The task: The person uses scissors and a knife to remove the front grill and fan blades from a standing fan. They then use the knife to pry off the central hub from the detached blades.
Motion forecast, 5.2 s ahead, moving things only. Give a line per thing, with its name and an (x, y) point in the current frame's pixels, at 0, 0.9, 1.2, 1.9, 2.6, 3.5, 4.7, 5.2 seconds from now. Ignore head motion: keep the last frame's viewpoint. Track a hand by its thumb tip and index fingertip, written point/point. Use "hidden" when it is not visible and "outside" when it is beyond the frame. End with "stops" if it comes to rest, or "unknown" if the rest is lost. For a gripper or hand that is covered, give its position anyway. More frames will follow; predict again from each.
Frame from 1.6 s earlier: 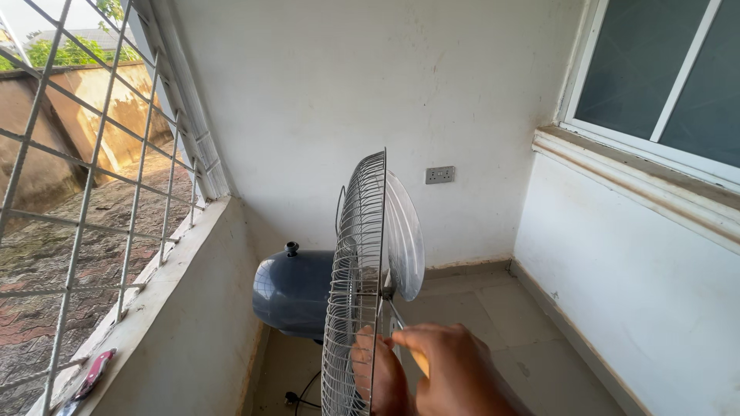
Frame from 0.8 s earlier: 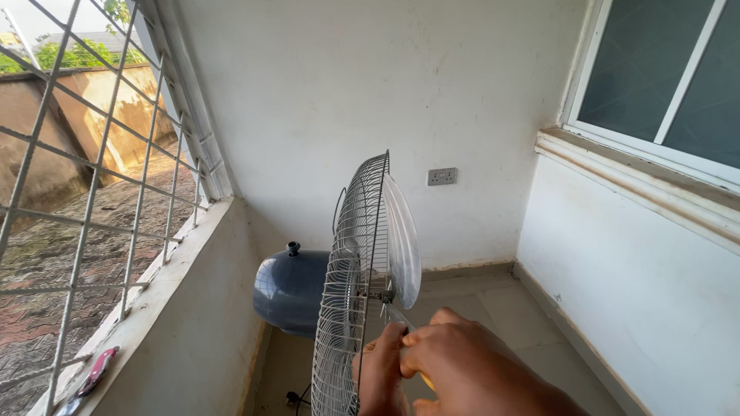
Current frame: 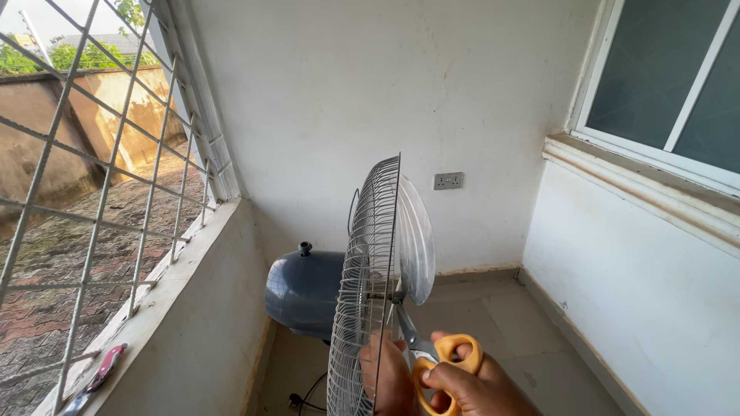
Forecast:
orange-handled scissors: (434, 356) (434, 331) (443, 350) (446, 354) (422, 344) (442, 361) (435, 338) (438, 360)
left hand: (394, 337)/(396, 348) (420, 317)/(431, 324) (420, 323)/(435, 322) (390, 328)/(407, 336) (399, 332)/(408, 339) (407, 335)/(415, 345) (394, 323)/(407, 339) (411, 324)/(422, 332)
right hand: (436, 367)/(441, 346) (464, 361)/(449, 337) (451, 394)/(431, 336) (464, 356)/(448, 357) (425, 372)/(417, 330) (456, 358)/(446, 362) (444, 381)/(436, 372) (449, 356)/(449, 340)

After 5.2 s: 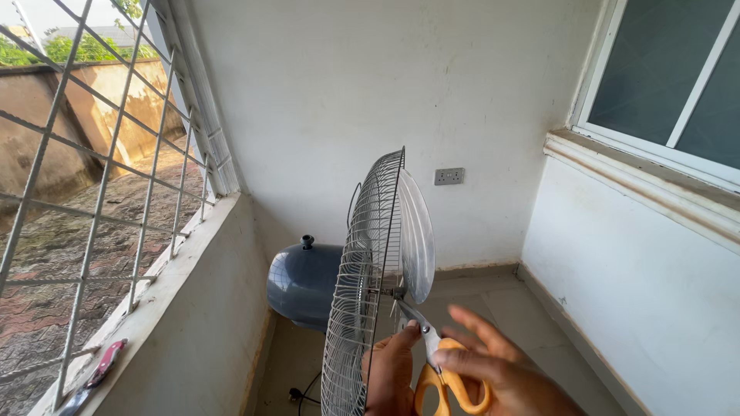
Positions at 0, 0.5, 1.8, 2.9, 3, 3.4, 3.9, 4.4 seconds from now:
orange-handled scissors: (438, 357) (430, 356) (514, 385) (441, 291) (430, 291) (416, 302) (412, 295) (421, 317)
left hand: (411, 320)/(421, 329) (391, 329)/(400, 343) (392, 317)/(386, 319) (387, 305)/(385, 313) (388, 306)/(386, 319) (385, 315)/(382, 311) (391, 307)/(382, 316) (397, 310)/(388, 310)
right hand: (449, 353)/(449, 337) (435, 381)/(429, 354) outside/(502, 373) (423, 298)/(419, 263) (411, 297)/(409, 263) (403, 314)/(389, 283) (396, 304)/(387, 276) (402, 310)/(387, 289)

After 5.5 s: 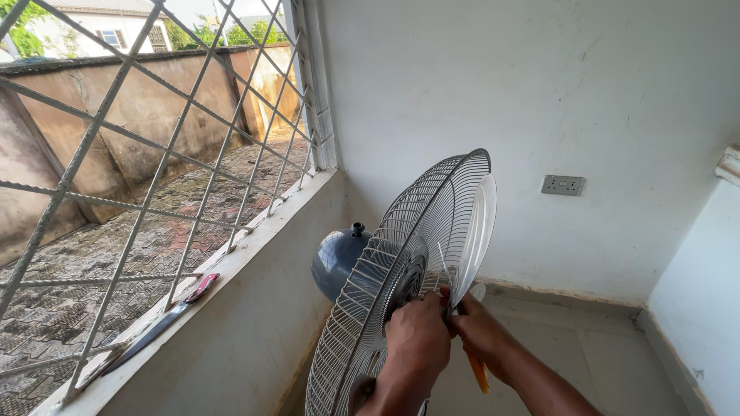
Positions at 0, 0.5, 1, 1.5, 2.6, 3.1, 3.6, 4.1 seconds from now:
orange-handled scissors: (465, 335) (458, 335) (440, 371) (436, 377) (549, 406) (509, 296) (510, 265) (503, 249)
silver three-blade fan rotor: (450, 306) (436, 308) (416, 334) (394, 340) (420, 339) (415, 339) (393, 316) (392, 322)
standing fan with wire rear grill: (401, 283) (399, 280) (394, 286) (389, 287) (402, 294) (398, 288) (410, 270) (427, 291)
left hand: (446, 328)/(437, 304) (418, 287)/(413, 297) (408, 275)/(407, 293) (439, 310)/(440, 297) (438, 343)/(425, 358) (430, 348)/(424, 349) (397, 309)/(407, 343) (406, 315)/(395, 339)
right hand: (445, 321)/(443, 292) (431, 317)/(434, 298) (423, 330)/(424, 330) (429, 321)/(420, 330) outside/(513, 389) (551, 309)/(458, 278) (554, 252)/(477, 261) (526, 238)/(481, 260)

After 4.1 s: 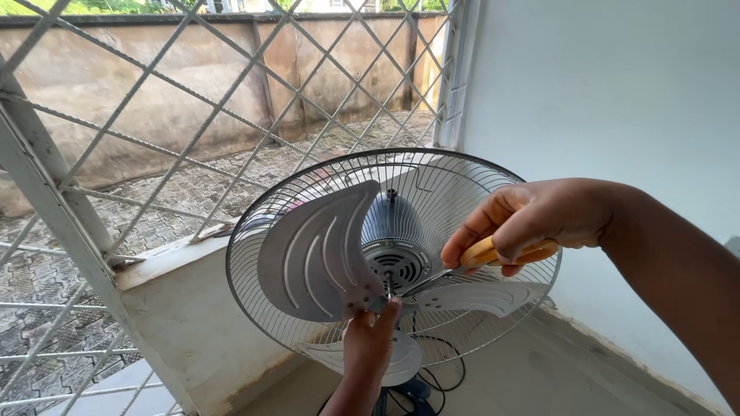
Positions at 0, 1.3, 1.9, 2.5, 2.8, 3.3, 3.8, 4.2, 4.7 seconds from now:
orange-handled scissors: (474, 260) (469, 261) (472, 253) (468, 253) (464, 259) (475, 253) (459, 224) (459, 233) (457, 233)
left hand: (397, 301)/(387, 322) (395, 311)/(393, 325) (396, 310)/(380, 327) (401, 311)/(395, 333) (401, 313)/(390, 318) (402, 309)/(390, 340) (402, 311)/(396, 332) stops
right hand: (498, 255)/(453, 265) (492, 242)/(443, 264) (480, 226)/(445, 246) (460, 208)/(435, 236) (455, 223)/(452, 234) (495, 213)/(461, 213) (494, 160)/(471, 170) (491, 174)/(463, 179) (486, 175)/(456, 180)

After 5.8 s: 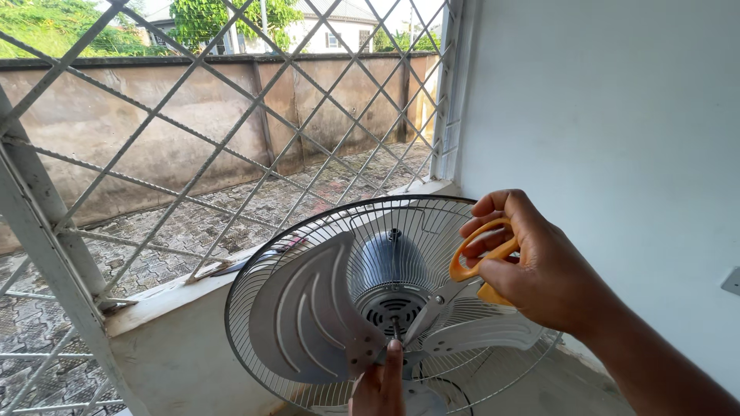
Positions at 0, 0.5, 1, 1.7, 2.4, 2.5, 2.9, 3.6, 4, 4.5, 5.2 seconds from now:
orange-handled scissors: (462, 280) (476, 292) (472, 302) (491, 310) (498, 314) (510, 316) (480, 306) (485, 292) (504, 309) (512, 320) (503, 324)
silver three-blade fan rotor: (391, 350) (396, 355) (394, 355) (398, 358) (402, 357) (401, 356) (400, 363) (404, 361) (404, 363) stops
left hand: (400, 365)/(398, 336) (406, 348)/(393, 368) (402, 346)/(395, 374) (402, 350)/(397, 375) (404, 354)/(405, 388) (403, 353)/(407, 371) (405, 360)/(410, 391) (408, 360)/(408, 402) (407, 361)/(412, 385) (413, 364)/(409, 393) (409, 365)/(403, 401)
right hand: (485, 261)/(478, 218) (505, 278)/(485, 248) (501, 256)/(488, 257) (513, 288)/(509, 267) (497, 294)/(513, 273) (513, 336)/(524, 278) (512, 318)/(479, 294) (490, 306)/(472, 251) (517, 290)/(527, 245) (525, 324)/(527, 273) (511, 314)/(512, 264)

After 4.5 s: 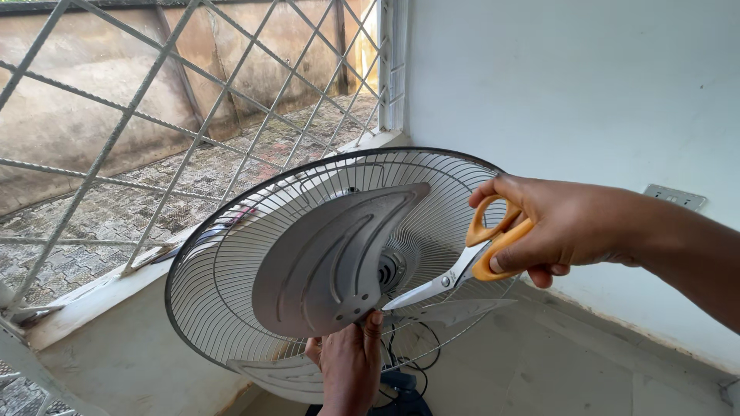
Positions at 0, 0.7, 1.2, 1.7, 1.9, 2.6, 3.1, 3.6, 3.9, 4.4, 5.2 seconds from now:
orange-handled scissors: (471, 260) (463, 266) (456, 255) (445, 258) (467, 268) (460, 278) (425, 268) (442, 246) (447, 254) (466, 256) (463, 259)
left hand: (374, 316)/(373, 344) (370, 318)/(368, 352) (371, 313)/(371, 339) (361, 313)/(367, 338) (368, 314)/(371, 328) (366, 316)/(368, 347) (366, 318)/(367, 352) (365, 315)/(370, 346) (370, 317)/(375, 345) (367, 319)/(371, 333) (370, 316)/(376, 342)
right hand: (485, 263)/(482, 210) (471, 255)/(467, 202) (478, 244)/(423, 208) (470, 274)/(450, 276) (482, 303)/(438, 242) (499, 288)/(472, 278) (450, 243)/(441, 260) (450, 235)/(449, 175) (479, 192)/(450, 196) (506, 236)/(456, 180) (500, 245)/(502, 180)

